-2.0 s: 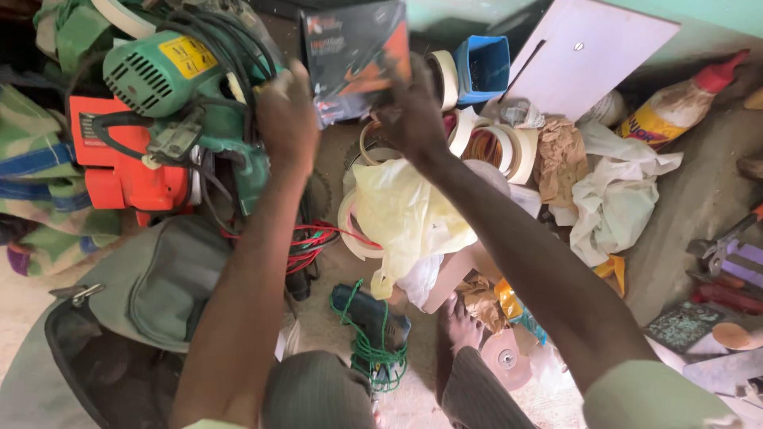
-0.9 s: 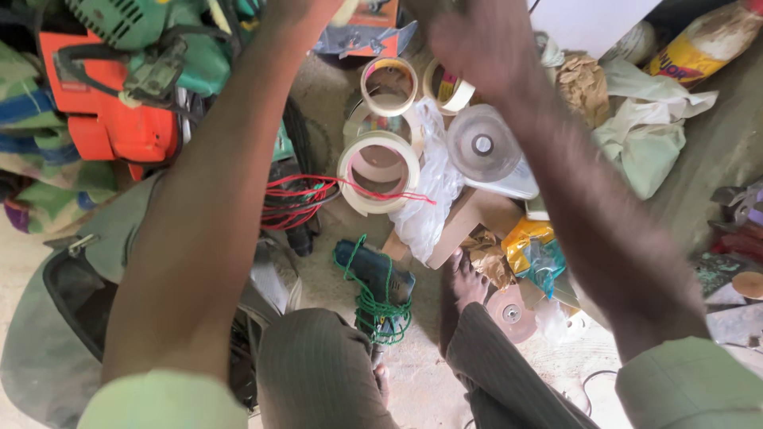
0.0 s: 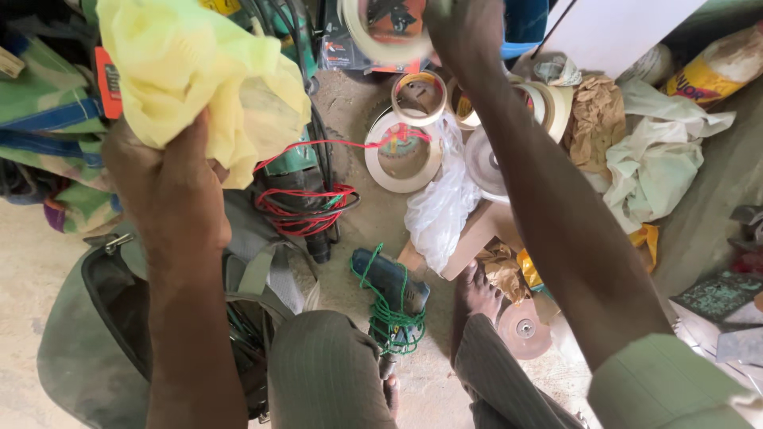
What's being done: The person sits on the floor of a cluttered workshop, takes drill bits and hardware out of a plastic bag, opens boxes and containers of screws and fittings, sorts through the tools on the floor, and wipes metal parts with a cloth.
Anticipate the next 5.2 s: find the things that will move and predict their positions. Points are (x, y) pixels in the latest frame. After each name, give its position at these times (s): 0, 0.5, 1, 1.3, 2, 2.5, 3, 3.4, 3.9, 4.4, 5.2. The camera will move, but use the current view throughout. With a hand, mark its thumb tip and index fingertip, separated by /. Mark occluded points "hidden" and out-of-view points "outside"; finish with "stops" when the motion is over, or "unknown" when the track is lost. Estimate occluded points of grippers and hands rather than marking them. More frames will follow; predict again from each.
yellow plastic bag: (209, 77) (245, 85) (232, 97) (212, 99) (304, 43) (352, 13) stops
wide masking tape roll: (389, 109) (372, 35) stops
narrow masking tape roll: (402, 153) (402, 152) (419, 124) (362, 23) (378, 26) stops
translucent white plastic bag: (441, 203) (441, 203) (429, 227) (431, 218) (431, 218) (417, 278) (424, 225) (424, 225) (424, 218) (366, 104) (342, 122)
thin brown tape ring: (418, 98) (418, 98) (418, 98) (418, 98) (418, 98) (418, 98) (418, 110) (375, 146) (375, 146) hidden hidden
grey grinding disc: (489, 161) (489, 161) (489, 161) (489, 161) (489, 161) (489, 161) (489, 161) (489, 161) (489, 161) (489, 161) (419, 148)
left hand: (196, 97)/(208, 94) (237, 112)/(241, 103) (219, 125)/(226, 118) (205, 119)/(214, 110) unknown

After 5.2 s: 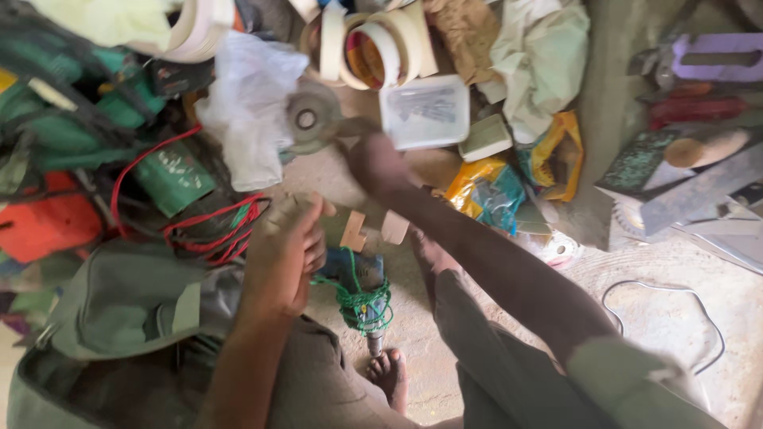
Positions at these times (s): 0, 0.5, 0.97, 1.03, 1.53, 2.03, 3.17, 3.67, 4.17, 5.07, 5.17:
bunch of small drill bits: hidden (356, 209) (448, 295) (452, 314) (461, 391) hidden hidden hidden hidden hidden hidden
left hand: (311, 203)/(323, 217) (339, 175)/(361, 180) (472, 230)/(490, 238) (485, 256)/(491, 266) (507, 342)/(482, 357) outside unknown
right hand: (347, 148)/(347, 124) (448, 202)/(433, 192) (446, 354)/(448, 342) (447, 380)/(449, 367) (543, 384)/(555, 376) outside unknown

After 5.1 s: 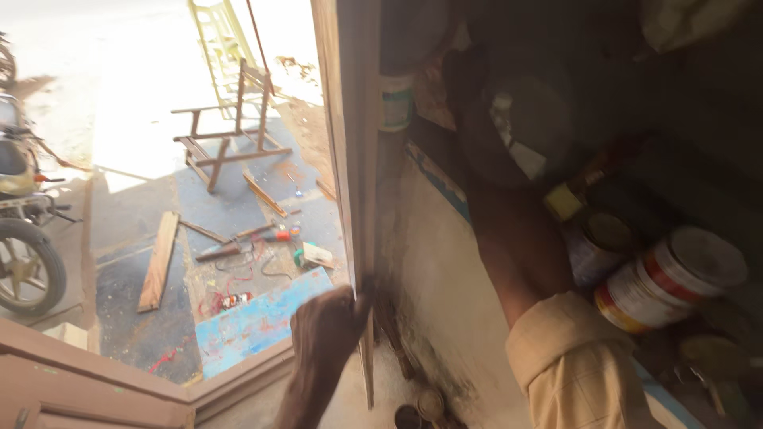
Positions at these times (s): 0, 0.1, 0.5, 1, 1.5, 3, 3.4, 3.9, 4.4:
brown panelled wooden door: (355, 179) (347, 162) (337, 150) (366, 131) (366, 141) (311, 221) (353, 387) stops
white plastic bag with orange print: (432, 83) (432, 90) (441, 93) (452, 96) (460, 92) (576, 69) (519, 405) outside outside
left hand: (373, 279)/(348, 318) (369, 284)/(344, 320) (361, 294)/(344, 314) (366, 300)/(341, 323) (360, 303)/(344, 324) (314, 302)/(299, 337) outside outside outside
right hand: (463, 46)/(467, 38) (459, 30)/(462, 23) (476, 12)/(478, 8) (468, 21)/(468, 18) outside (648, 69)/(636, 69) (563, 380)/(555, 384) outside outside

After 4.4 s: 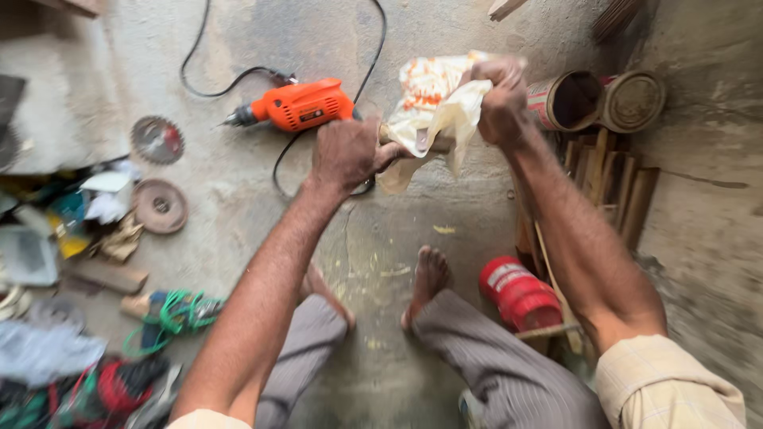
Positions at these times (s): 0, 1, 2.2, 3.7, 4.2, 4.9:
white plastic bag with orange print: (435, 107) (468, 103) (464, 111) (421, 110) (403, 90) (417, 85)
bunch of rusty strap hinges: hidden hidden (476, 172) (462, 202) (444, 189) (444, 189)
left hand: (414, 153)/(383, 142) (444, 106)/(424, 115) (453, 140)/(428, 149) (398, 96)/(377, 99) (392, 87)/(365, 93) (395, 65)/(366, 76)
right hand: (468, 88)/(477, 104) (451, 117)/(442, 96) (456, 129)/(453, 131) (466, 224)/(465, 216) (400, 86)/(402, 81) (391, 69)/(399, 54)

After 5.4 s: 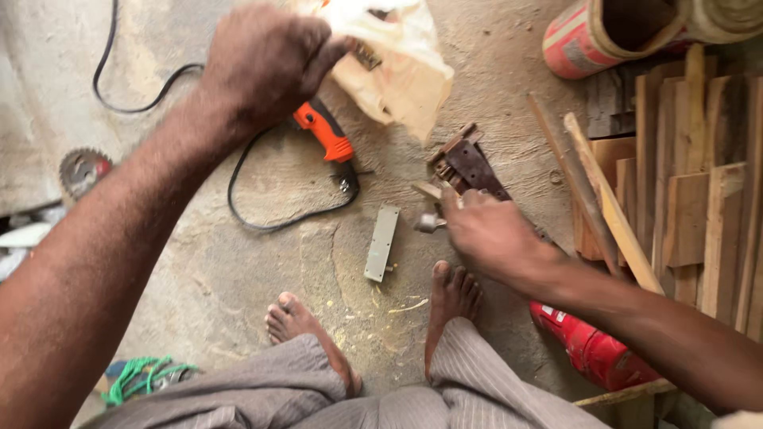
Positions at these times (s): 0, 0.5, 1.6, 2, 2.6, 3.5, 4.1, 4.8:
bunch of small drill bits: hidden hidden hidden hidden (252, 142) (301, 188) (297, 197) hidden
white plastic bag with orange print: (387, 54) (383, 46) (366, 43) (362, 24) (363, 33) stops
shiny metal hinge plate: (432, 193) (429, 210) stops
small dark metal fitting: (429, 223) (428, 260) stops
single thin drill bit: hidden hidden hidden hidden (400, 146) (313, 161) (307, 187) (299, 205)
right hand: (461, 225)/(450, 182) (363, 44)/(372, 64) (341, 25)/(345, 30) (343, 30)/(344, 31) (418, 164)/(402, 157) (299, 178)/(297, 180) (320, 200)/(311, 177) (315, 215)/(303, 194)

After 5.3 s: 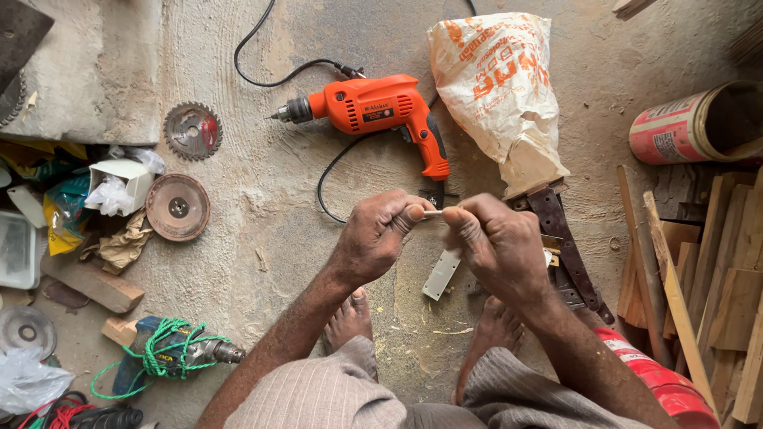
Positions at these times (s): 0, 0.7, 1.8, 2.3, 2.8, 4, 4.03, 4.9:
white plastic bag with orange print: (498, 95) (498, 95) (498, 95) (507, 108) (511, 101) (508, 80) (507, 80) (527, 80)
bunch of rusty strap hinges: (563, 244) (563, 244) (550, 238) (615, 304) (549, 275) (527, 239) (525, 232) (555, 219)
left hand: (422, 209)/(429, 211) (414, 207)/(421, 213) (478, 154)/(480, 124) (534, 149)/(503, 153) (535, 144)/(525, 143) (529, 157)/(506, 154) (527, 151)/(505, 150) (520, 153)/(493, 146)
right hand: (447, 216)/(450, 218) (439, 221)/(446, 217) (549, 266)/(566, 264) (631, 284)/(602, 265) (572, 286)/(541, 280) (511, 231)/(496, 218) (511, 227)/(497, 212) (545, 172)/(520, 174)

